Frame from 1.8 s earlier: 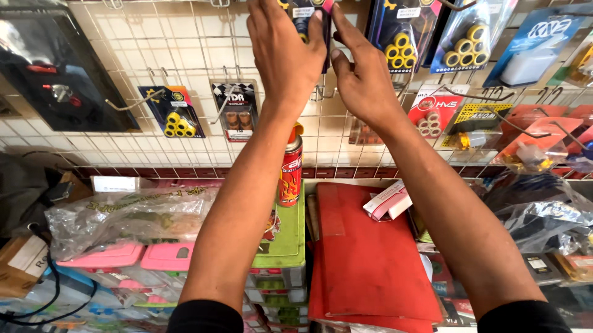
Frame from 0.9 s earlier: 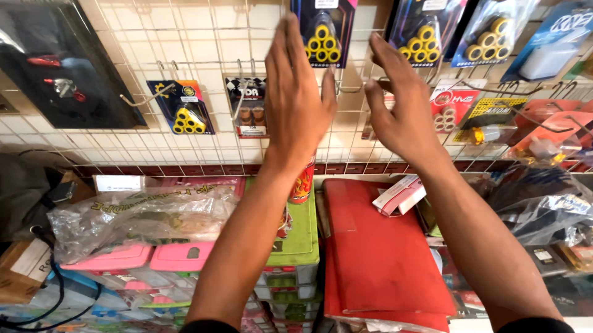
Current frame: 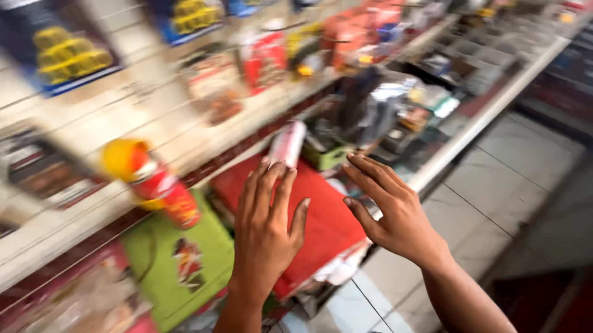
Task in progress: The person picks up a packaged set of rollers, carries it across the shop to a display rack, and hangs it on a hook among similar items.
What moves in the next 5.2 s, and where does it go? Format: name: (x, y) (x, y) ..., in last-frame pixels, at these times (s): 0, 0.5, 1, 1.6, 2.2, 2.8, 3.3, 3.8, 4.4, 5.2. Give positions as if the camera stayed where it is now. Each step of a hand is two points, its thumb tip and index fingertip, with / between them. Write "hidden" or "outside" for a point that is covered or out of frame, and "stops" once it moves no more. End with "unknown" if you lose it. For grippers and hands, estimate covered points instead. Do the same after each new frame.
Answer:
left hand: (306, 203)/(292, 169) (474, 224)/(472, 194) (559, 224)/(562, 200) (579, 154)/(586, 137) outside outside outside outside outside outside
right hand: (349, 203)/(347, 166) (520, 236)/(529, 211) outside outside outside outside outside outside outside outside

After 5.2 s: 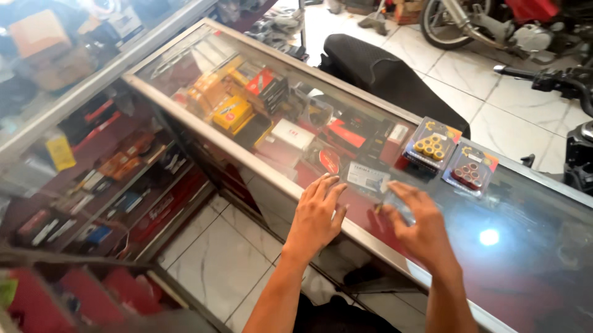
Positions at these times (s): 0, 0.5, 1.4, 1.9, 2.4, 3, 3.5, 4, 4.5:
dark blister pack of yellow rollers: (433, 142) (433, 142) (431, 153) (408, 212) (477, 307) outside outside hidden hidden
left hand: (345, 206)/(345, 184) (336, 161)/(339, 141) (370, 165)/(375, 145) (388, 200)/(395, 194) (464, 288)/(479, 277) outside outside unknown
right hand: (387, 206)/(392, 183) (428, 144)/(444, 127) (415, 149)/(438, 136) (386, 203)/(421, 193) outside outside unknown

